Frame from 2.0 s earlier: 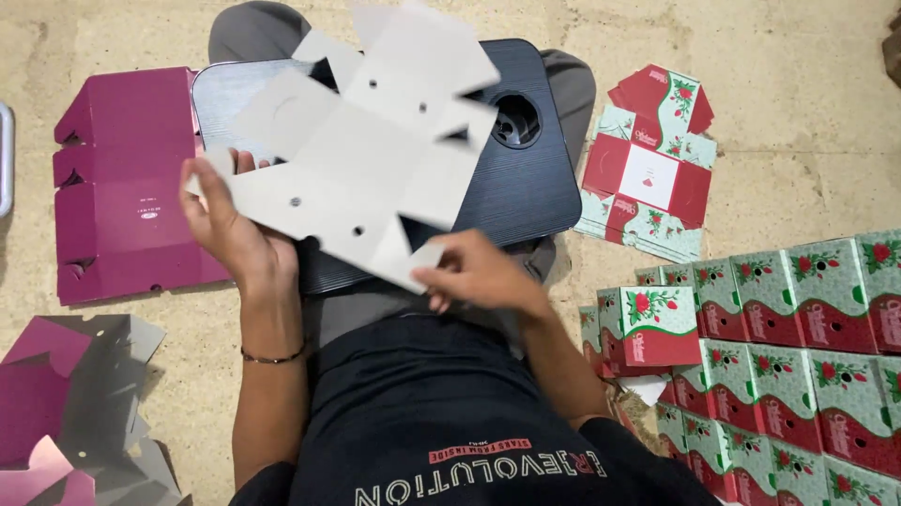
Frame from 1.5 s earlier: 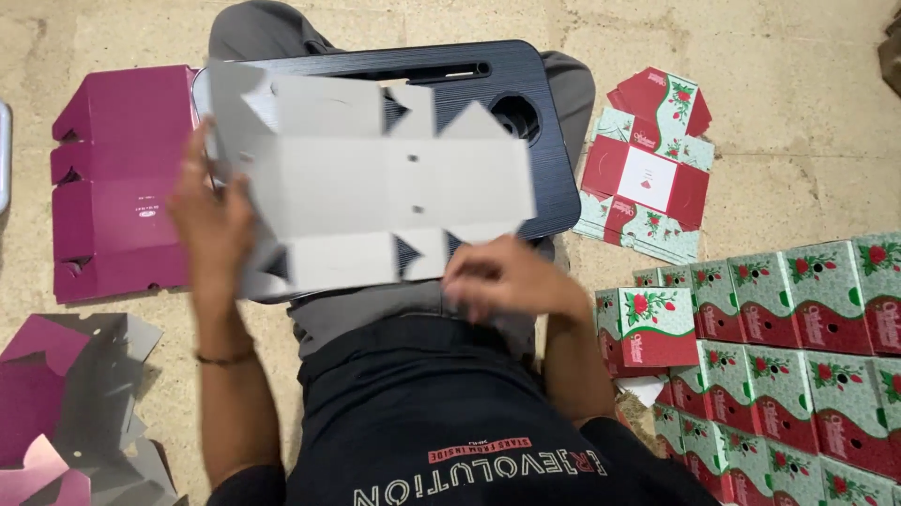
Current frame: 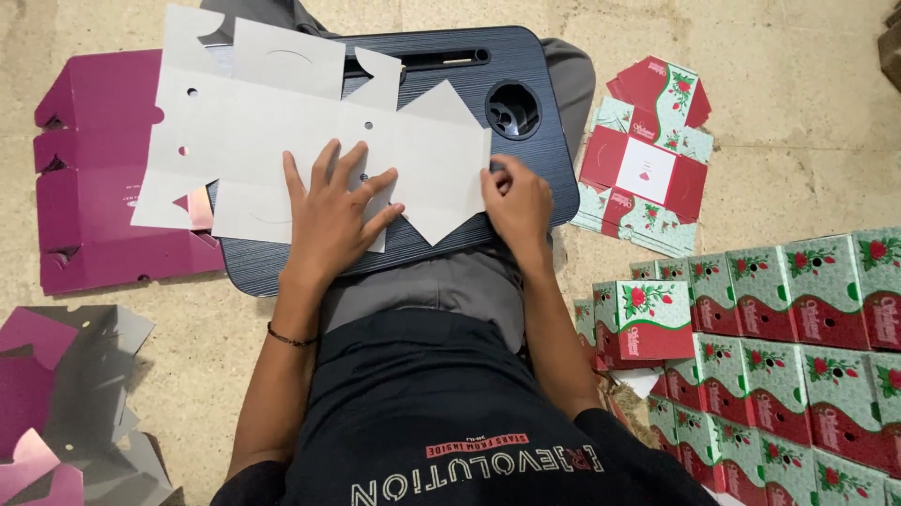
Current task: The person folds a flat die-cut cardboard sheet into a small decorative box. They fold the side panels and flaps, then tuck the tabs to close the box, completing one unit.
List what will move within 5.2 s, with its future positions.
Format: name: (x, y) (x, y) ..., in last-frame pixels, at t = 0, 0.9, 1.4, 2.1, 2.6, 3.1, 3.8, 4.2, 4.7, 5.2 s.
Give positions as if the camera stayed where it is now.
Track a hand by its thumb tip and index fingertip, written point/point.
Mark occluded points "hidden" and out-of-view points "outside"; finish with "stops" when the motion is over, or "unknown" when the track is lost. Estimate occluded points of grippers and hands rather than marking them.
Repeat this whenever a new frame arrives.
die-cut box sheet, red and green floral with grey back: (313, 143) (253, 147) (251, 146) (251, 145) (252, 145) (252, 145) (253, 145) (251, 143) (251, 145) (260, 146)
left hand: (401, 204)/(392, 177) (388, 197)/(360, 144) (389, 196)/(363, 151) (390, 196)/(362, 151) (390, 194)/(362, 149) (386, 197)/(361, 146) (389, 194)/(363, 150) (389, 194)/(362, 149) (389, 192)/(362, 149) (404, 188)/(376, 158)
right hand: (482, 173)/(489, 164) (440, 131)/(464, 101) (423, 211)/(452, 143) (440, 132)/(481, 88) (416, 218)/(457, 132) (439, 134)/(477, 95) (436, 129)/(486, 84) (424, 195)/(467, 135) (427, 159)/(470, 105) (436, 127)/(471, 100)

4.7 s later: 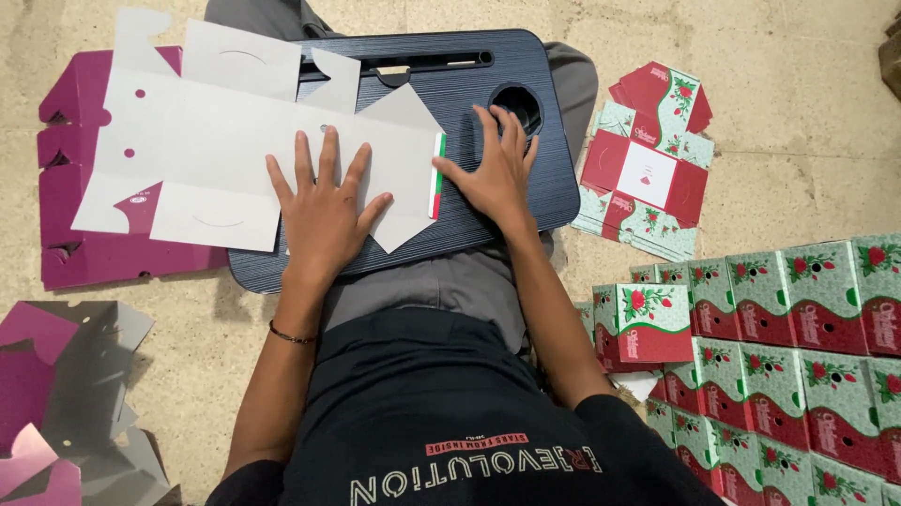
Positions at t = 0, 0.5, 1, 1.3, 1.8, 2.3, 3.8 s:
die-cut box sheet, red and green floral with grey back: (258, 142) (266, 143) (285, 149) (307, 150) (312, 163) (385, 155) (359, 149)
left hand: (393, 192)/(367, 148) (408, 187)/(381, 158) (456, 186)/(449, 195) (460, 197)/(456, 200) (465, 208)/(463, 188) (343, 184)/(348, 146) (397, 192)/(390, 152)
right hand: (431, 160)/(476, 107) (441, 128)/(476, 102) (455, 127)/(483, 119) (456, 171)/(471, 198) (486, 173)/(467, 197) (463, 164)/(472, 180) (452, 154)/(480, 148)

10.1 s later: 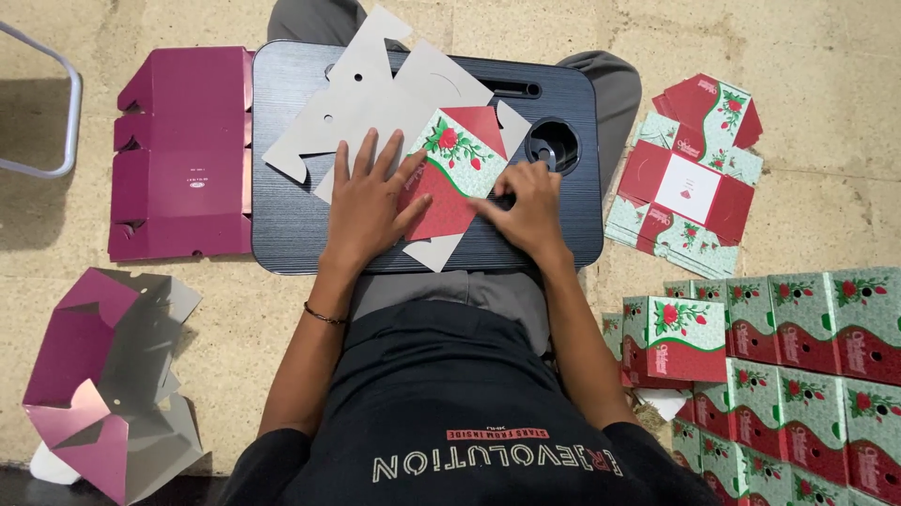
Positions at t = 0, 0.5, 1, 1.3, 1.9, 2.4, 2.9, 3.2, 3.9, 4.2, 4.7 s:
die-cut box sheet, red and green floral with grey back: (400, 141) (401, 139) (395, 140) (392, 109) (428, 159) (426, 162) (429, 167) (426, 168) (410, 168) (412, 166) (417, 161)
left hand: (432, 195)/(425, 153) (424, 188)/(426, 159) (433, 174)/(419, 118) (411, 149)/(432, 117) (419, 152)/(415, 172) (448, 204)/(424, 153) (445, 215)/(438, 171) (447, 216)/(439, 172) (450, 213)/(449, 176) (456, 228)/(454, 180) (457, 203)/(455, 162)
right hand: (469, 204)/(502, 198) (465, 213)/(499, 205) (505, 172)/(522, 187) (567, 154)/(565, 174) (543, 160)/(558, 157) (509, 182)/(536, 168) (503, 188)/(538, 178) (519, 182)/(523, 170) (470, 176)/(471, 163) (473, 125)/(489, 94) (464, 196)/(479, 140)

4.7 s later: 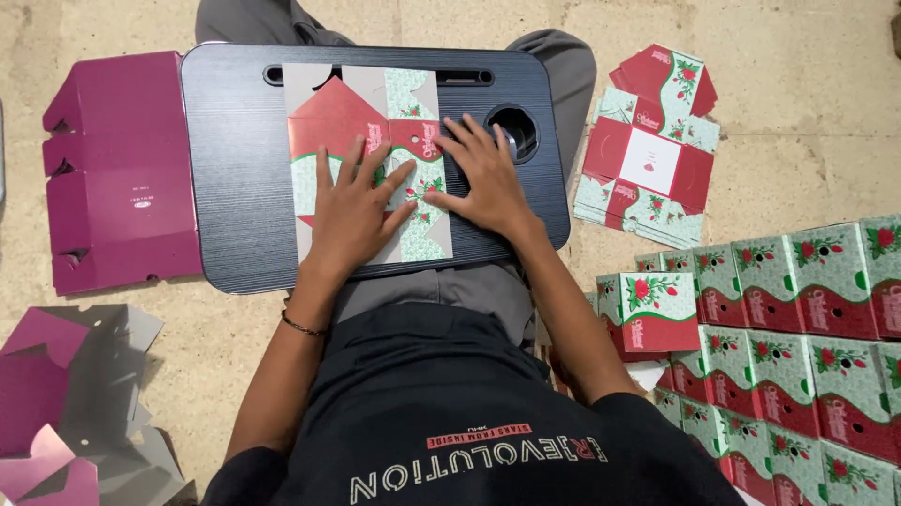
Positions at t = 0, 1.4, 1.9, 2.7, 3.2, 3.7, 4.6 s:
die-cut box sheet, red and green floral with grey back: (369, 163) (370, 165) (371, 169) (369, 168) (364, 169) (385, 158) (386, 170)
left hand: (416, 204)/(409, 161) (409, 205)/(409, 174) (406, 208)/(408, 176) (400, 202)/(396, 166) (325, 177)/(339, 156) (229, 181)/(242, 153) (298, 172)/(311, 159)
right hand: (423, 195)/(432, 135) (429, 134)/(441, 102) (430, 155)/(440, 122) (444, 136)/(453, 108) (430, 203)/(449, 157) (505, 191)/(495, 155) (401, 271)/(392, 206)

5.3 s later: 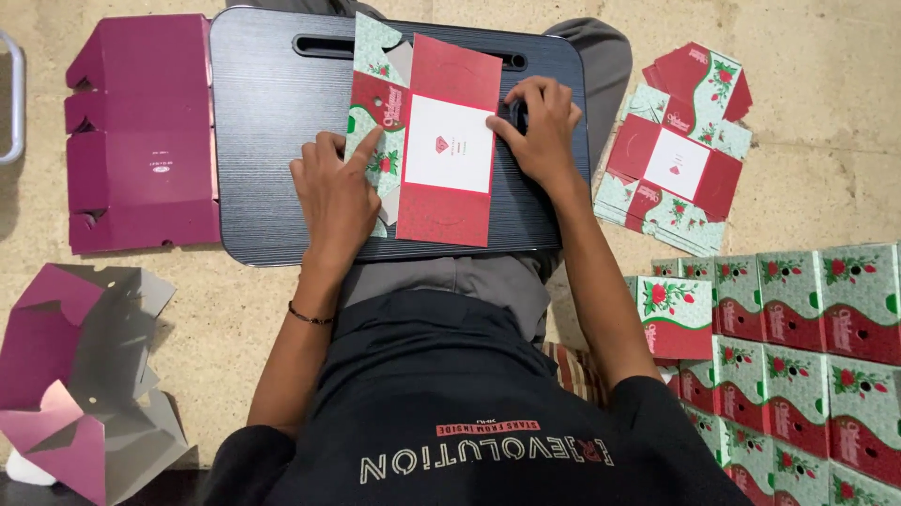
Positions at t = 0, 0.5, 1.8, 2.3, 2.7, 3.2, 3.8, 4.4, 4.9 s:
die-cut box sheet, red and green floral with grey back: (425, 141) (426, 147) (423, 147) (420, 144) (420, 146) (413, 151) (376, 137) (480, 101) (478, 110)
left hand: (354, 177)/(378, 129) (403, 174)/(381, 131) (395, 178)/(378, 133) (396, 177)/(378, 130) (394, 178)/(361, 120) (372, 185)/(343, 139) (443, 177)/(421, 108) (418, 214)/(407, 206) (423, 215)/(395, 213)
right hand: (488, 120)/(505, 106) (467, 210)/(488, 149) (470, 183)/(509, 123) (485, 128)/(521, 86) (469, 170)/(514, 103) (513, 139)/(542, 115) (483, 182)/(487, 192) (506, 178)/(527, 174) (441, 222)/(436, 218)

